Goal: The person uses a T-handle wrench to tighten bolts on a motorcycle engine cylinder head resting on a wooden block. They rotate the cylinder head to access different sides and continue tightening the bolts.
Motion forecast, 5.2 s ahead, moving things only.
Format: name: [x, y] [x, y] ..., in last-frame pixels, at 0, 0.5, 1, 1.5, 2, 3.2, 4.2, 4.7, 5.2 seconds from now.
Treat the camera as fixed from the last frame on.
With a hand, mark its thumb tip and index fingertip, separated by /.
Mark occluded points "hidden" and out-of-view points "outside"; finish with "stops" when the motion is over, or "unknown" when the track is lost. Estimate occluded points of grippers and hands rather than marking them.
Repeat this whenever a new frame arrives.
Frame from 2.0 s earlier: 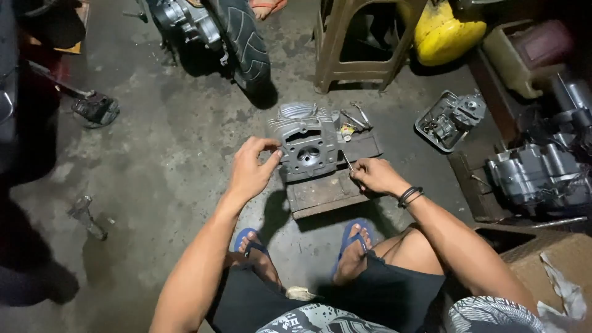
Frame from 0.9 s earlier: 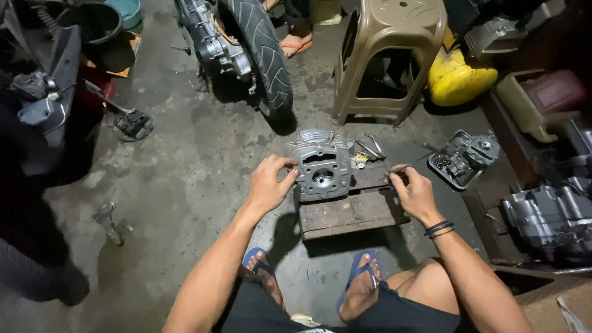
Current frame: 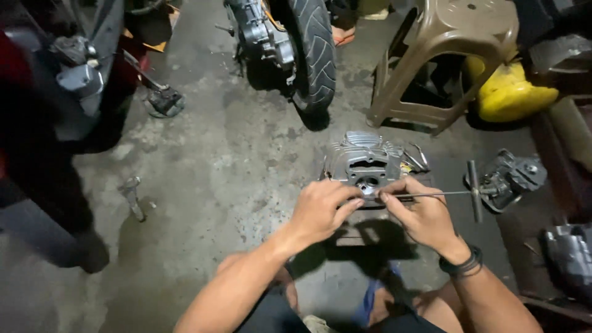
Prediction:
T-handle wrench: [442, 193] [423, 178] [446, 171] [473, 182] [449, 178] [423, 156] [417, 155] [424, 152] [417, 151]
left hand: [360, 202]/[360, 193] [365, 211]/[367, 209] [382, 196]/[388, 194] [395, 195]/[399, 190] [320, 153]/[314, 164] [339, 160]/[342, 150] [338, 163]/[342, 150] stops
right hand: [383, 198]/[381, 193] [378, 205]/[378, 201] [404, 203]/[404, 199] [425, 188]/[412, 187] [414, 173]/[414, 171] [394, 155]/[397, 156] [390, 153]/[393, 156] [394, 152]/[396, 155] [387, 153]/[393, 152]

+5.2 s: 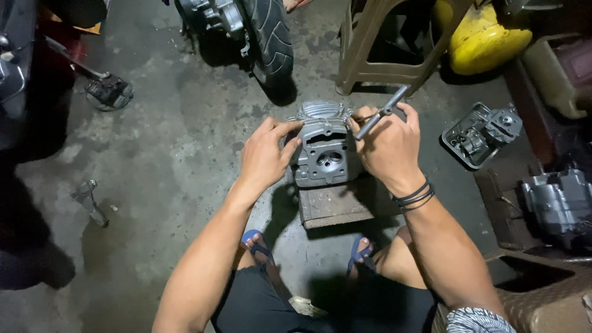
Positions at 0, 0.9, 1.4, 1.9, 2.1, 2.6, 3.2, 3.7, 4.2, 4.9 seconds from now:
T-handle wrench: [377, 115] [369, 113] [370, 103] [385, 95] [380, 105] [378, 103] [379, 91] [361, 90] [412, 88] [384, 95]
left hand: [297, 142]/[302, 126] [298, 143]/[301, 125] [302, 146]/[304, 125] [300, 145]/[302, 124] [301, 145]/[302, 125] [299, 146]/[303, 124] [304, 146]/[304, 121] [308, 147]/[305, 120] stops
right hand: [345, 121]/[352, 119] [351, 119]/[356, 117] [351, 112]/[358, 110] [353, 113]/[359, 113] [353, 112]/[359, 116] [351, 117]/[356, 116] [344, 110]/[350, 114] [341, 110]/[348, 113] [368, 102]/[366, 108] [350, 117]/[354, 121]

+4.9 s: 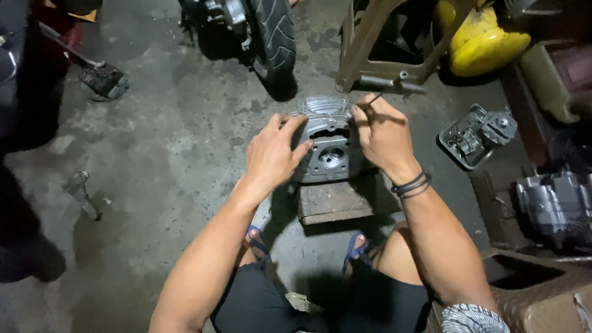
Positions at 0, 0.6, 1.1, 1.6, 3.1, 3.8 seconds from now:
T-handle wrench: [388, 89] [408, 139] [385, 170] [385, 181] hidden hidden
short metal socket tool: hidden [386, 117] [386, 117] [381, 119] [390, 145] [336, 148]
left hand: [308, 145]/[306, 119] [313, 140]/[305, 114] [317, 133]/[309, 110] [279, 126]/[275, 115] [321, 158]/[319, 141] [327, 167]/[309, 151]
right hand: [353, 110]/[357, 114] [428, 166]/[429, 166] [405, 186]/[414, 183] [386, 129]/[390, 127] [382, 147]/[382, 142] [345, 140]/[351, 142]

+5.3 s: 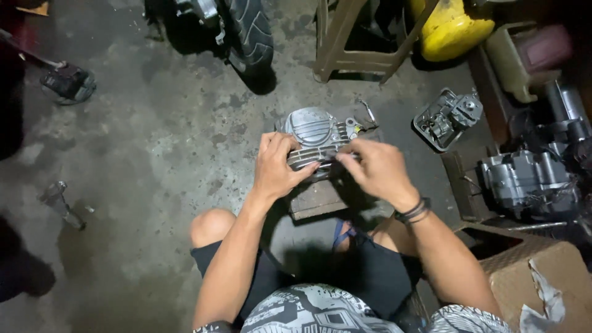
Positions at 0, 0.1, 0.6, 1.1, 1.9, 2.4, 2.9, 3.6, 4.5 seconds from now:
short metal socket tool: [340, 156] [350, 152] [334, 154] [337, 151] [337, 145] [347, 143] [342, 150] [348, 146] [345, 151]
right hand: [343, 159]/[348, 156] [347, 157]/[360, 155] [341, 155]/[347, 154] [341, 154]/[350, 152] [340, 146]/[349, 148] [346, 151]/[343, 142] [338, 153]/[337, 146] [344, 147]/[352, 145] [339, 153]/[345, 151]

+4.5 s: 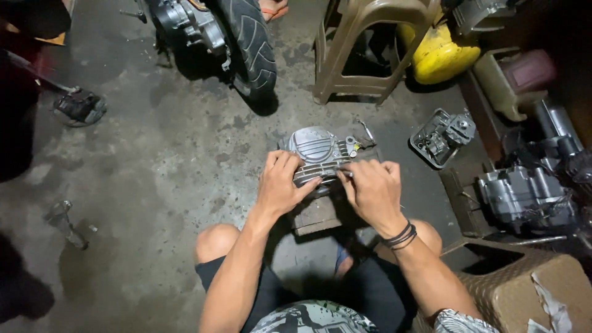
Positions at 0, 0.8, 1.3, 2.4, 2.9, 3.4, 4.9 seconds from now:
short metal socket tool: [343, 172] [343, 172] [338, 176] [343, 171] [369, 152] [379, 152] [360, 136]
right hand: [338, 174]/[343, 172] [346, 179]/[348, 173] [341, 184]/[344, 178] [348, 174]/[349, 170] [371, 154]/[372, 154] [373, 155]/[373, 153] [350, 143]/[356, 141]

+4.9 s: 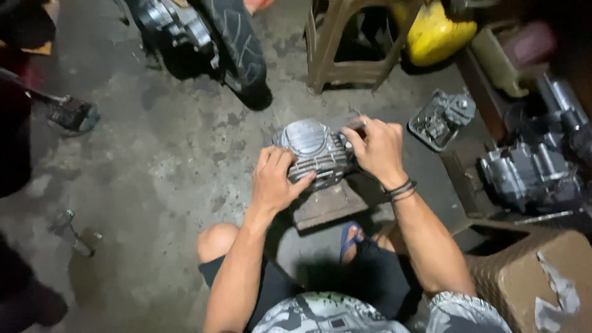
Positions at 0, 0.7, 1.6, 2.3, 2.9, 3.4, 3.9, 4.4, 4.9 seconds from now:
short metal socket tool: [355, 126] [350, 121] [340, 133] [347, 128] [343, 128] [348, 126] [336, 136] [338, 136] [361, 123]
right hand: [345, 134]/[351, 131] [342, 127]/[353, 127] [330, 144]/[342, 147] [336, 134]/[349, 139] [332, 135]/[339, 138] [337, 133]/[342, 136] [331, 150]/[336, 150] [331, 145]/[344, 147] [352, 125]/[352, 125]

